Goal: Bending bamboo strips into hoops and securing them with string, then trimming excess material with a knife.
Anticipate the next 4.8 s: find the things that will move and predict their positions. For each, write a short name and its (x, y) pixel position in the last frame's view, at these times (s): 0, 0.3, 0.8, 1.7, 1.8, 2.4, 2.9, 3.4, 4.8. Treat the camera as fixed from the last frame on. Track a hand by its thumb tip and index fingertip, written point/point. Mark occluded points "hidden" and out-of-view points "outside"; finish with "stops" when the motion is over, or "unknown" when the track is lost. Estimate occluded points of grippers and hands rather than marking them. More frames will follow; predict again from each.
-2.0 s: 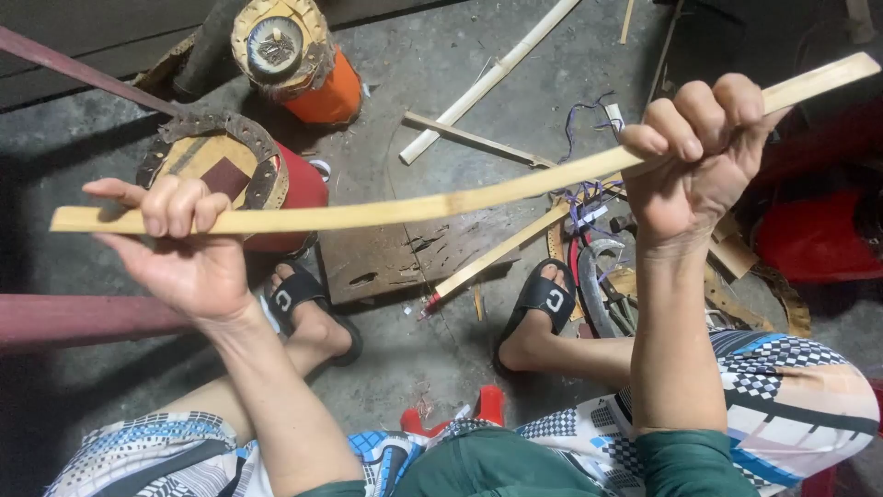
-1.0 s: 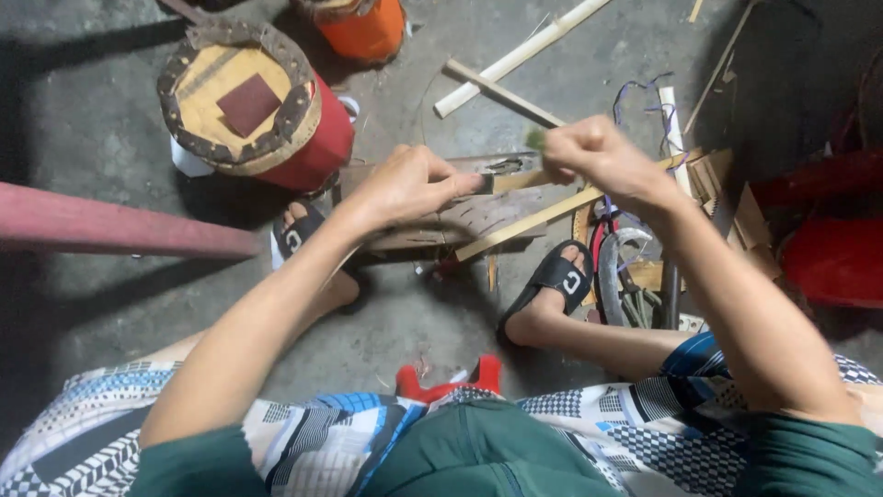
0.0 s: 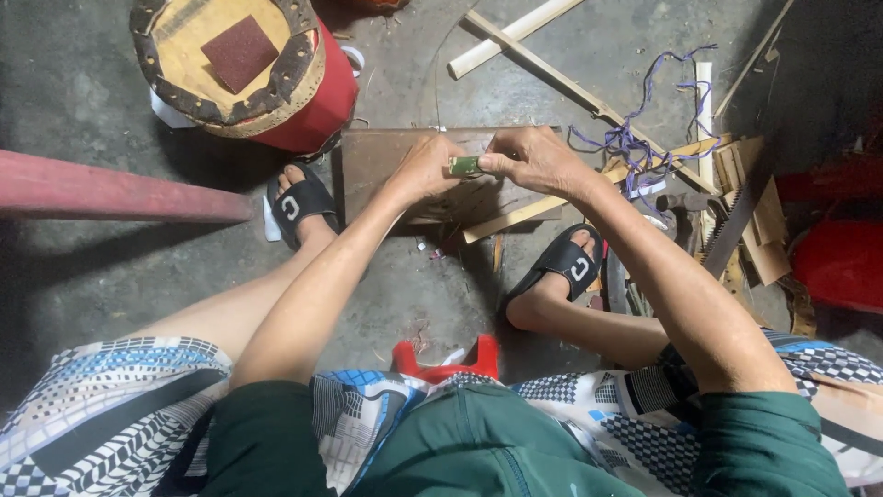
green-backed bamboo strip (hoop): (466, 166) (463, 169) (459, 173) (478, 166) (481, 166) (484, 163) (479, 155) (482, 154) (460, 166)
left hand: (457, 173)/(469, 177) (463, 173)/(471, 181) (473, 175)/(475, 169) (481, 118)/(468, 172) (479, 115)/(473, 169) (487, 115)/(470, 161) (473, 107)/(466, 150) (474, 111)/(466, 151) (467, 143)/(472, 155)
right hand: (470, 163)/(491, 169) (469, 162)/(487, 179) (469, 166)/(486, 181) (470, 166)/(490, 182) (476, 165)/(495, 182) (486, 143)/(493, 170) (495, 164)/(492, 145) (473, 163)/(477, 134) (466, 131)/(483, 157)

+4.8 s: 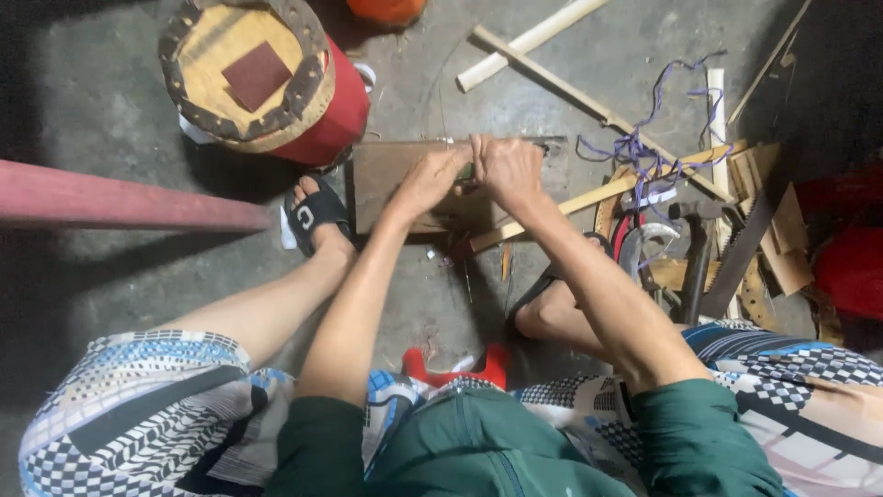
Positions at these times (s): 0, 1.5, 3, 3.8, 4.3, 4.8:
green-backed bamboo strip (hoop): (466, 174) (492, 122) (481, 142) (504, 183) (516, 164) (514, 160)
left hand: (471, 152)/(478, 163) (439, 125)/(443, 144) (529, 221)/(515, 219) (508, 209)/(522, 208) (513, 209)/(530, 199) (500, 209)/(514, 212)
right hand: (472, 139)/(490, 165) (598, 64)/(611, 19) (549, 186)/(528, 186) (502, 144)/(491, 165) (504, 143)/(497, 165) (494, 147)/(494, 168)

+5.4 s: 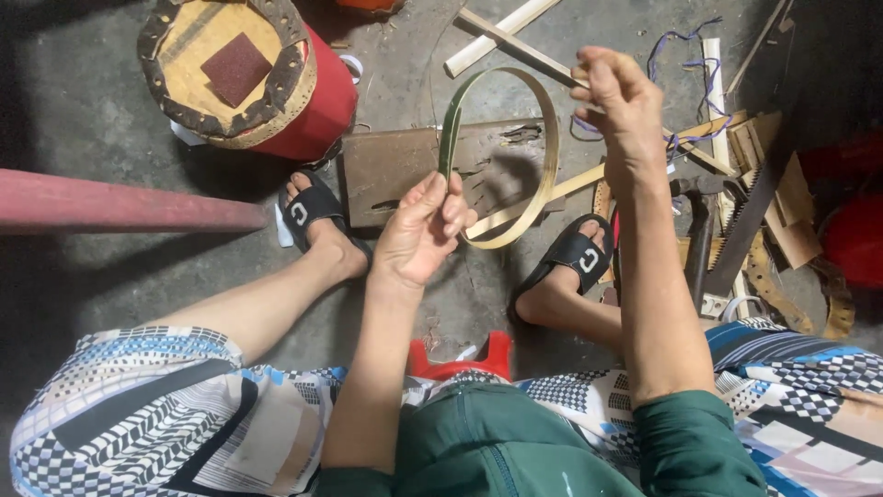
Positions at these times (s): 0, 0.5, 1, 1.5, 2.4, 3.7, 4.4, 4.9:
green-backed bamboo strip (hoop): (499, 157) (469, 140) (419, 124) (443, 129) (413, 115) (419, 102) (433, 110) (429, 117)
purple string: (676, 141) (676, 141) (676, 141) (641, 117) (676, 70) (465, 149) (451, 204) (469, 206)
purple string: (657, 58) (657, 58) (657, 58) (657, 58) (613, 115) (546, 111) stops
flat yellowish bamboo strip: (593, 177) (593, 177) (593, 177) (595, 196) (639, 175) stops
left hand: (447, 178)/(456, 186) (420, 171)/(428, 177) (397, 158)/(403, 169) (405, 161)/(423, 171) (403, 160)/(416, 177) (410, 174)/(439, 168) (412, 173)/(443, 172) (404, 175)/(441, 168)
right hand: (592, 65)/(582, 55) (658, 47)/(653, 37) (611, 129)/(612, 106) (607, 153)/(600, 152) outside (499, 173)/(501, 170) (493, 195)/(498, 200) (484, 197)/(489, 198)

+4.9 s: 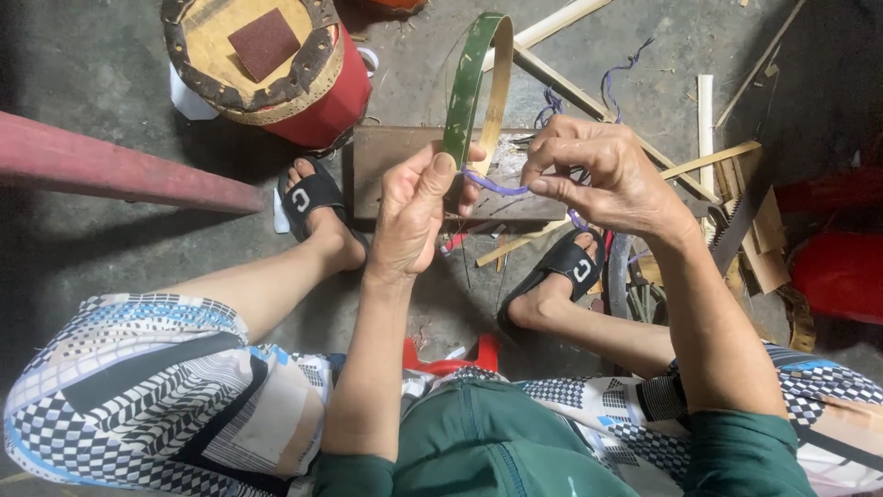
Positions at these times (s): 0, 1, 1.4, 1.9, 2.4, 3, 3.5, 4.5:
green-backed bamboo strip (hoop): (477, 99) (521, 107) (517, 128) (510, 160) (558, 138) (498, 99) (429, 56) (435, 62)
purple string: (508, 189) (509, 182) (537, 186) (542, 208) (700, 126) (507, 163) (463, 118) (451, 154)
left hand: (448, 153)/(480, 151) (496, 171)/(512, 189) (512, 175)/(487, 199) (481, 245)/(514, 256) (530, 235)/(555, 212) (472, 137)/(480, 159) (407, 85)/(421, 74) (408, 120)/(414, 84)
right hand: (518, 184)/(522, 185) (518, 186)/(527, 184) (581, 173)/(580, 186) (541, 165)/(565, 176) (553, 209)/(538, 230) (596, 146)/(580, 189) (515, 149)/(513, 192) (492, 206)/(535, 246)

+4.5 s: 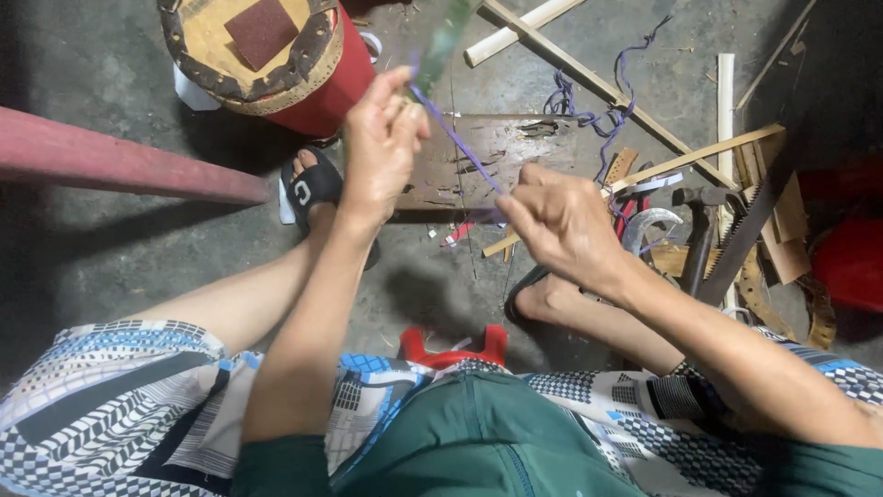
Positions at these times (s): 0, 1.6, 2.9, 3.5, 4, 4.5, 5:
green-backed bamboo strip (hoop): (441, 48) (516, 96) (545, 131) (505, 139) (495, 179) (487, 150) (495, 122)
purple string: (458, 144) (474, 138) (488, 152) (481, 160) (509, 195) (485, 172) (441, 149)
left hand: (414, 109)/(420, 72) (478, 152)/(468, 153) (483, 164)/(486, 145) (468, 172)/(477, 156) (497, 223)/(504, 177) (490, 194)/(489, 182) (449, 156)/(450, 144)

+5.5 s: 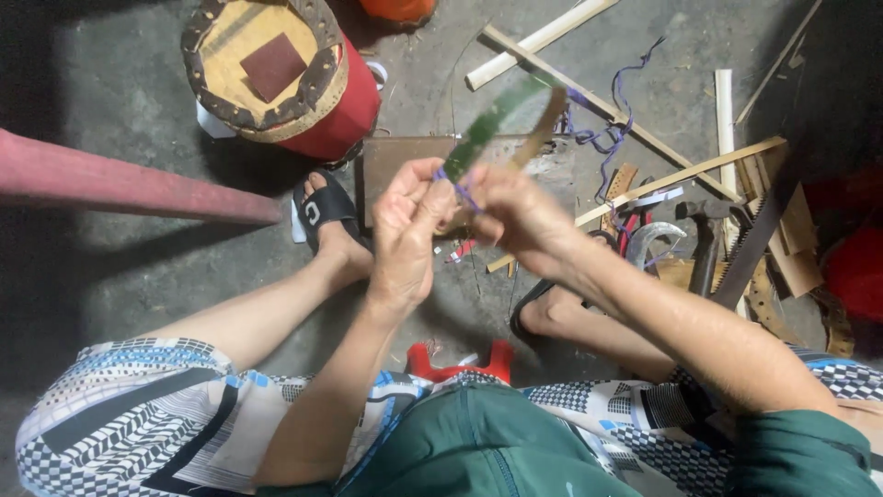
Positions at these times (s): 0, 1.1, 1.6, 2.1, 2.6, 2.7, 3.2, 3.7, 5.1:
green-backed bamboo strip (hoop): (504, 135) (519, 189) (484, 182) (455, 135) (459, 87) (488, 118) (461, 157) (474, 138) (492, 186)
purple string: (459, 189) (528, 204) (522, 177) (430, 175) (470, 153) (473, 157) (550, 188) (430, 149) (520, 217)
left hand: (447, 181)/(449, 169) (500, 260)/(510, 243) (497, 240)/(517, 212) (422, 174)/(424, 153) (435, 146)/(440, 123) (453, 161)/(459, 137) (512, 217)/(533, 188) (445, 159)/(445, 127) (523, 223)/(528, 184)
right hand: (467, 196)/(470, 203) (527, 107)/(527, 142) (506, 113)/(541, 151) (574, 78)/(563, 108) (497, 177)/(492, 194) (522, 166)/(526, 189) (527, 195)/(542, 197) (548, 111)/(553, 117) (513, 180)/(528, 196)

